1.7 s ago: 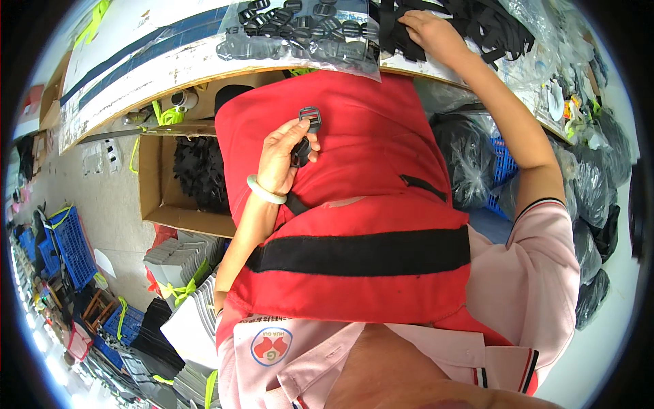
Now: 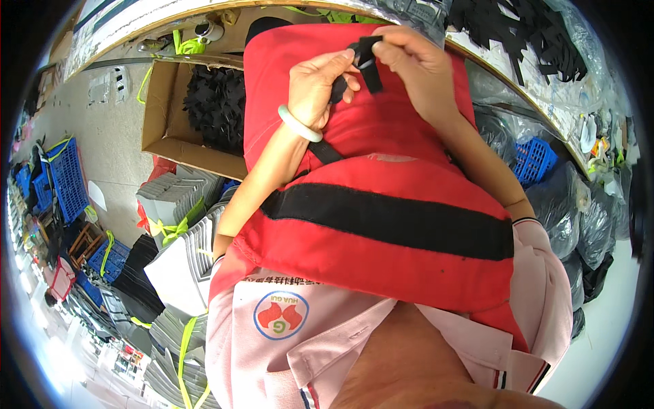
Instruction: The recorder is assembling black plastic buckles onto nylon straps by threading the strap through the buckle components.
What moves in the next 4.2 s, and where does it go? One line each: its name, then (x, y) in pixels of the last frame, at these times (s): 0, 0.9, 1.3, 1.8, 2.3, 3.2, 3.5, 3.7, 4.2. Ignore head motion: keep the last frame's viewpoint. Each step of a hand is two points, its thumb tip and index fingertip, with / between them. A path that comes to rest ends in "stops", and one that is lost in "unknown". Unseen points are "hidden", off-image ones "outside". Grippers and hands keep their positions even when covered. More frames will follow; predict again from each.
black plastic buckle: (358, 54) (355, 62) (334, 69) hidden hidden hidden hidden hidden hidden
black nylon strap: (369, 63) (358, 83) (326, 88) hidden hidden hidden hidden hidden hidden
black plastic buckle: (338, 88) hidden hidden (271, 90) (326, 66) (341, 77) (337, 59) (339, 58) (334, 53)
black nylon strap: hidden hidden hidden hidden (379, 68) (362, 73) (363, 84) (360, 87) (342, 52)
black plastic buckle: hidden hidden hidden (267, 119) (313, 105) hidden hidden hidden (319, 96)
left hand: (346, 56)/(356, 62) (351, 82)/(359, 74) (303, 104)/(315, 94) (272, 97)/(276, 74) (325, 71)/(334, 68) (333, 79)/(338, 79) (335, 71)/(340, 62) (337, 72)/(336, 61) (316, 50)/(335, 58)
right hand: (377, 49)/(369, 41) (369, 64)/(367, 69) (359, 74)/(358, 67) outside (373, 61)/(371, 63) (349, 64)/(347, 66) (356, 60)/(351, 70) (357, 55)/(348, 64) (350, 56)/(342, 57)

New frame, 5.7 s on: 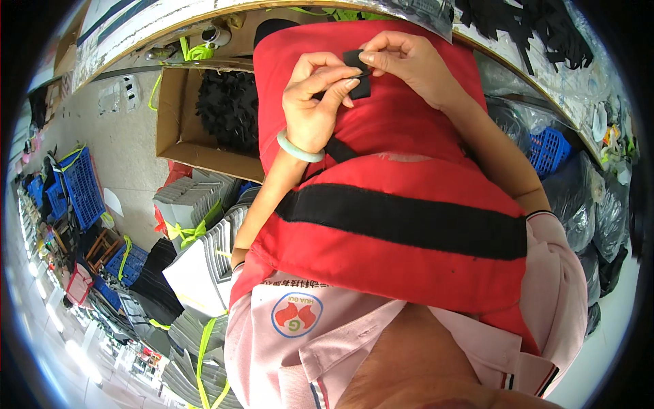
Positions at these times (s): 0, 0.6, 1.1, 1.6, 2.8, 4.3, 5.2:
black plastic buckle: hidden (209, 159) (318, 72) (326, 56) (344, 62) (348, 59) hidden
black nylon strap: hidden hidden hidden (395, 85) (373, 81) (355, 78) hidden
left hand: (352, 82)/(355, 72) (197, 135)/(193, 124) (319, 75)/(316, 54) (331, 62)/(329, 63) (336, 72)/(318, 44) (344, 90)/(350, 83) outside
right hand: (367, 57)/(362, 57) (444, 12)/(439, 5) unknown

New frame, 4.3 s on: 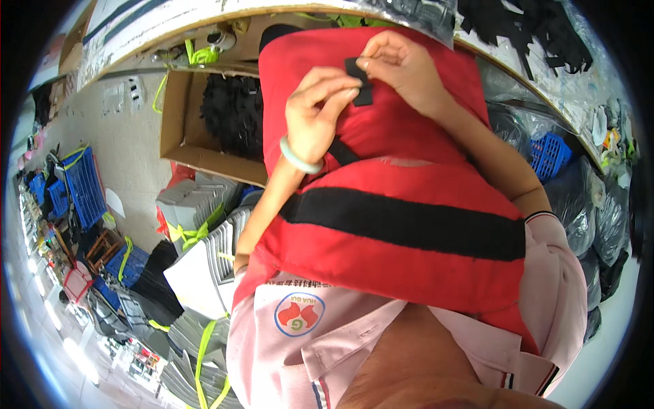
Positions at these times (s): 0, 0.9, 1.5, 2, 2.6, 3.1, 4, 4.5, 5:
handful of black buckles: hidden hidden outside (385, 12) (367, 94) (372, 111) (327, 93) (344, 98) (350, 99)
black plastic buckle: hidden hidden hidden hidden hidden hidden (339, 55) (363, 69) (370, 73)
left hand: (350, 95)/(356, 88) outside outside outside/(407, 0) (389, 79)/(394, 77) (396, 102)/(398, 106) (328, 64)/(340, 67) (355, 72)/(359, 77) (364, 74)/(366, 82)
right hand: (364, 64)/(364, 60) (364, 97)/(361, 95) (364, 88)/(361, 89) (430, 11)/(416, 16) (408, 76)/(411, 85) (367, 68)/(360, 73) (361, 79)/(355, 61) outside outside

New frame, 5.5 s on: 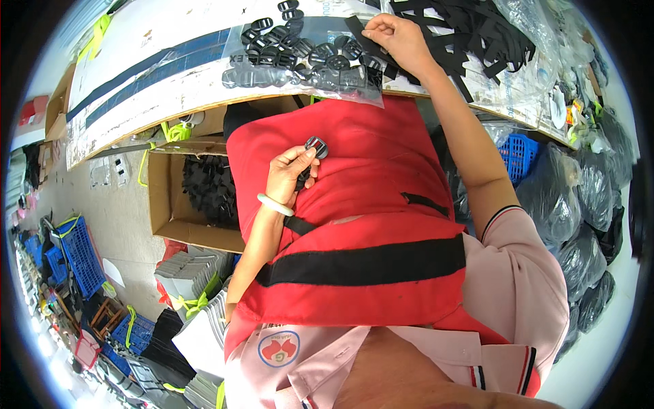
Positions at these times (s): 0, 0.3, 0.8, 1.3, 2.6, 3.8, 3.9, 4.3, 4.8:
handful of black buckles: (302, 178) (302, 179) (299, 167) (282, 143) (271, 156) hidden hidden (274, 161) (272, 192)
black plastic buckle: (317, 148) (316, 148) (314, 138) (304, 116) (288, 128) (296, 129) (299, 132) (302, 133) (295, 139)
black nylon strap: (370, 43) (368, 53) (388, 28) (338, 140) (324, 145) (312, 129) (314, 132) (315, 147) (305, 159)
black nylon strap: hidden hidden hidden hidden (306, 167) (311, 171) (312, 172) (317, 175) (305, 191)
left hand: (310, 152)/(315, 156) (310, 152)/(315, 158) (307, 142)/(312, 147) (304, 125)/(309, 122) (295, 141)/(287, 134) (290, 135)/(296, 133) (294, 139)/(300, 135) (297, 139)/(294, 131) (301, 170)/(299, 160)
right hand: (365, 34)/(370, 32) (360, 47)/(365, 36) (383, 3)/(383, 7) (315, 112)/(316, 110) (309, 127)/(303, 117) (315, 127)/(312, 125) (317, 134)/(315, 130) (316, 140)/(320, 143) (315, 148)/(312, 154)

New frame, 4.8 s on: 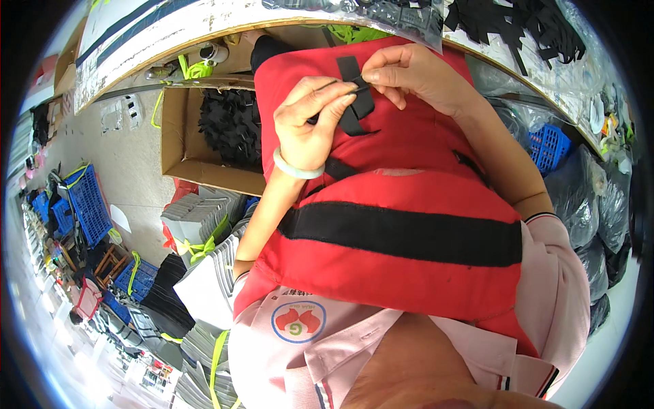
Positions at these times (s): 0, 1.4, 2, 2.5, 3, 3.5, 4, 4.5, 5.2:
handful of black buckles: (312, 119) hidden (278, 115) (317, 135) (293, 99) (307, 96) (296, 105) (303, 117) (321, 113)
black plastic buckle: (347, 62) (283, 86) hidden hidden hidden hidden hidden hidden hidden
black nylon strap: (356, 86) (268, 54) hidden hidden hidden hidden hidden hidden hidden
black nylon strap: (352, 123) (321, 131) (319, 89) (342, 77) (351, 78) (354, 100) (345, 108) (337, 99) (362, 94)
black plastic buckle: hidden hidden hidden (320, 83) (303, 79) (320, 76) (324, 75) (323, 78) (322, 82)
left hand: (349, 98)/(350, 86) (296, 106)/(291, 91) (301, 101)/(253, 66) (317, 95)/(327, 87) (311, 78)/(311, 75) (323, 79)/(316, 68) (325, 93)/(320, 81) (299, 86)/(305, 80) (322, 85)/(320, 66)
right hand: (371, 75)/(364, 83) (264, 35)/(263, 14) (308, 83)/(312, 88) (325, 72)/(326, 78) (343, 72)/(340, 78) (334, 75)/(334, 85) (333, 71)/(323, 66) (332, 81)/(321, 69) (341, 71)/(341, 78)

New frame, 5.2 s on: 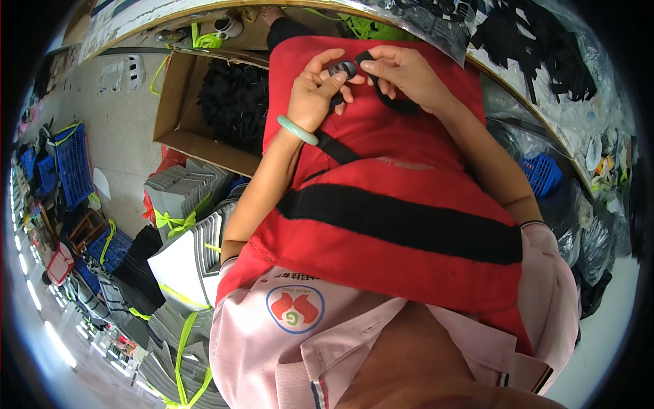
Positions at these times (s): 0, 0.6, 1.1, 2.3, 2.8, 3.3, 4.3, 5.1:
handful of black buckles: (335, 100) (320, 78) (327, 86) hidden hidden (233, 148) (342, 124) (362, 101)
black nylon strap: (381, 90) (383, 88) (371, 92) (360, 86) (365, 86) hidden hidden hidden
black plastic buckle: (342, 71) (350, 68) (354, 63) (356, 65) (363, 64) hidden hidden hidden
black plastic buckle: hidden hidden hidden hidden hidden hidden (364, 95) (392, 72)
left hand: (343, 73)/(344, 55) (350, 72)/(351, 62) (350, 75)/(347, 67) (354, 85)/(358, 72) (358, 103)/(365, 93) (216, 126)/(213, 110) (351, 95)/(370, 110) (385, 73)/(387, 78)
right hand: (366, 64)/(363, 71) (375, 59)/(368, 67) (370, 56)/(359, 63) (376, 70)/(367, 78) (377, 63)/(370, 62) (327, 88)/(318, 80) (378, 92)/(370, 83) (522, 31)/(525, 26)

